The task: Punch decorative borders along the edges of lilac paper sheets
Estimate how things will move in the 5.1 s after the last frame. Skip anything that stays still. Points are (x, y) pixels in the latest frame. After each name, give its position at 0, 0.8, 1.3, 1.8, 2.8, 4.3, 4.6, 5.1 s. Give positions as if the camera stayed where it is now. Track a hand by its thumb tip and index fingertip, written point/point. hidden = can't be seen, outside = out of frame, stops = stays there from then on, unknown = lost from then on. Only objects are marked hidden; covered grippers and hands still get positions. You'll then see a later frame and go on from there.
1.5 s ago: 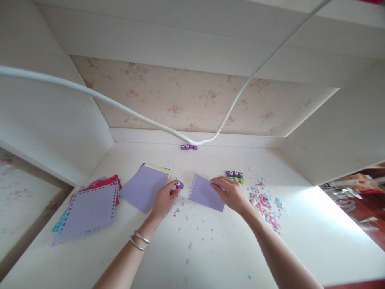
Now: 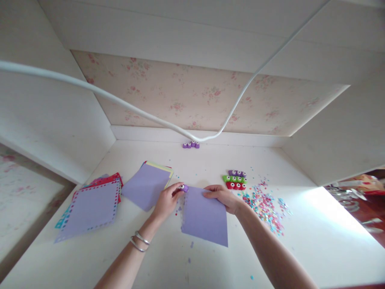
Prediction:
left hand: (183, 192)/(185, 185) (184, 193)/(186, 185) (184, 194)/(188, 187) (185, 195)/(189, 188) (184, 193)/(188, 188) (189, 186)/(189, 193) (188, 187)/(187, 192) (187, 187)/(186, 192)
right hand: (204, 196)/(202, 194) (203, 197)/(201, 195) (205, 198)/(203, 198) (204, 198)/(202, 198) (197, 213)/(194, 202) stops

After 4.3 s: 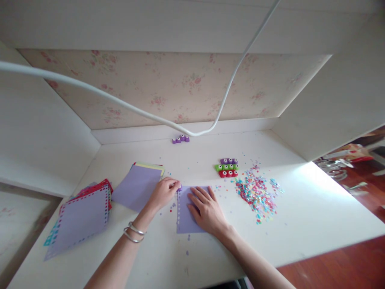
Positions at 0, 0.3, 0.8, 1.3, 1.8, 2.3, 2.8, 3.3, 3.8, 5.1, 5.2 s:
lilac paper sheet: (194, 210) (194, 210) (194, 210) (194, 210) (194, 210) (194, 210) (194, 210) (194, 210) (194, 210) (192, 189) (195, 190)
purple craft punch: (179, 188) (179, 188) (179, 188) (171, 190) (181, 195) (205, 172) (219, 161) stops
purple craft punch: (187, 139) (187, 139) (187, 139) (187, 139) (187, 139) (187, 139) (187, 139) (187, 139) (187, 139) (182, 193) (181, 194)
left hand: (180, 182)/(182, 188) (180, 183)/(180, 188) (179, 183)/(179, 188) (172, 185)/(174, 189) (178, 198)/(183, 188) (184, 207)/(188, 202) (180, 216)/(186, 212) (179, 217)/(186, 212) (182, 217)/(186, 210) (184, 208)/(189, 205) (178, 203)/(181, 194)
right hand: (191, 206)/(188, 196) (191, 206)/(188, 196) (191, 205)/(188, 195) (191, 206)/(188, 196) (189, 200)/(184, 185) (208, 171)/(205, 172) (220, 158)/(220, 159) (220, 157)/(220, 156) (185, 152)/(187, 146) (188, 191)/(183, 181) (194, 182)/(190, 173)

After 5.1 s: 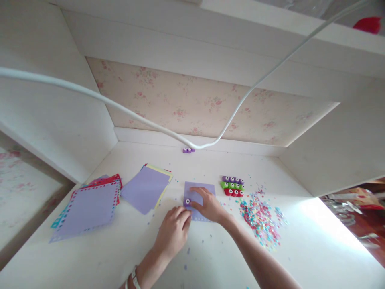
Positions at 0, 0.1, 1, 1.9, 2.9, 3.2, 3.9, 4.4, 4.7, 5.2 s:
lilac paper sheet: (200, 200) (201, 202) (202, 207) (203, 214) (204, 216) (202, 216) (200, 214) (199, 211) stops
purple craft punch: (188, 202) (188, 202) (174, 204) (175, 210) (178, 213) (178, 214) (179, 217) (178, 222) stops
left hand: (189, 217)/(194, 215) (183, 211)/(188, 202) (172, 208)/(175, 200) (178, 219)/(180, 204) (174, 215)/(181, 210) (175, 217)/(183, 212) (177, 222)/(183, 214) (175, 225)/(182, 218) (175, 225)/(182, 218) (180, 230)/(183, 213)
right hand: (194, 202)/(190, 190) (200, 193)/(198, 184) (207, 193)/(207, 193) (207, 201)/(205, 200) (205, 202)/(202, 200) (205, 203)/(202, 201) (203, 196)/(199, 188) (195, 219)/(190, 209) stops

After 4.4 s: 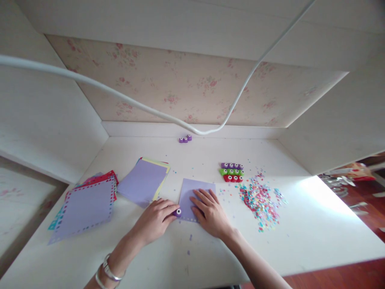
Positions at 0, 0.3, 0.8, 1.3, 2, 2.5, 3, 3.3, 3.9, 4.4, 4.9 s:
purple craft punch: (177, 213) (178, 212) (178, 212) (178, 212) (175, 213) (175, 213) (193, 195) (229, 159) (239, 161) stops
left hand: (175, 216)/(182, 208) (175, 216)/(182, 208) (180, 220)/(182, 203) (181, 209)/(180, 212) (178, 206)/(177, 209) (173, 216)/(179, 205) (180, 214)/(182, 205) (176, 219)/(179, 212) (174, 217)/(179, 216) stops
right hand: (195, 208)/(190, 199) (195, 208)/(190, 198) (195, 208)/(190, 198) (195, 208)/(190, 198) (195, 208)/(190, 198) (187, 218)/(180, 204) (196, 197)/(195, 195) (230, 159)/(229, 158) (240, 159)/(240, 159) (193, 144)/(194, 141) (182, 144)/(184, 142)

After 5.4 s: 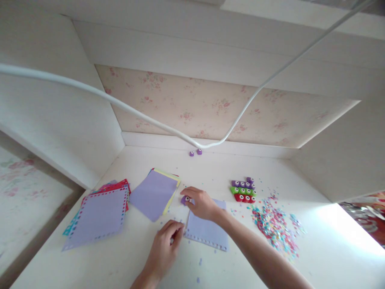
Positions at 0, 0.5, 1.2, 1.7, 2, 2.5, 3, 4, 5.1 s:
purple craft punch: (186, 201) (185, 208) (186, 211) (186, 212) (186, 213) (191, 220) (191, 229) (192, 231) (184, 228)
left hand: (182, 228)/(187, 231) (181, 214)/(186, 202) (183, 214)/(185, 207) (182, 215)/(186, 207) (183, 215)/(187, 208) (187, 224)/(193, 216) (188, 232)/(195, 227) (192, 225)/(195, 223) (184, 224)/(188, 227)
right hand: (189, 202)/(180, 195) (205, 206)/(206, 191) (216, 204)/(212, 204) (210, 200)/(206, 200) (210, 201)/(206, 201) (209, 207)/(204, 201) (209, 217)/(201, 208) stops

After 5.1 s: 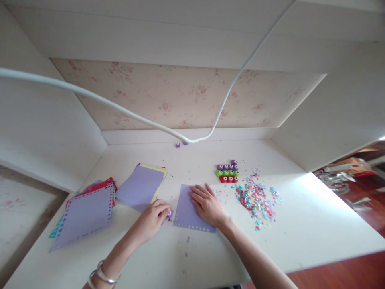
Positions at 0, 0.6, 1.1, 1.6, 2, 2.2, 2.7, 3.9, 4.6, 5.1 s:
lilac paper sheet: (195, 209) (195, 209) (195, 209) (195, 209) (195, 209) (195, 209) (195, 209) (199, 214) (207, 207) (206, 209)
purple craft punch: (170, 214) (179, 212) (229, 158) (229, 162) stops
purple craft punch: (185, 143) (185, 143) (185, 143) (185, 143) (185, 143) (185, 143) (187, 149) (174, 194) (173, 200) (174, 199)
left hand: (170, 210)/(174, 212) (177, 217)/(183, 200) (175, 217)/(177, 208) (174, 215)/(178, 211) (173, 215)/(179, 213) (173, 214)/(178, 215) (172, 213)/(176, 217) (173, 197)/(175, 190) (178, 202)/(179, 195) (178, 203)/(180, 195)
right hand: (195, 200)/(188, 194) (182, 215)/(175, 210) (231, 159)/(231, 158) (231, 161)/(230, 161) (206, 151)/(206, 147) (186, 148)/(187, 144) (185, 150)/(186, 149) (203, 195)/(201, 195) (209, 186)/(207, 189) (207, 190)/(205, 191)

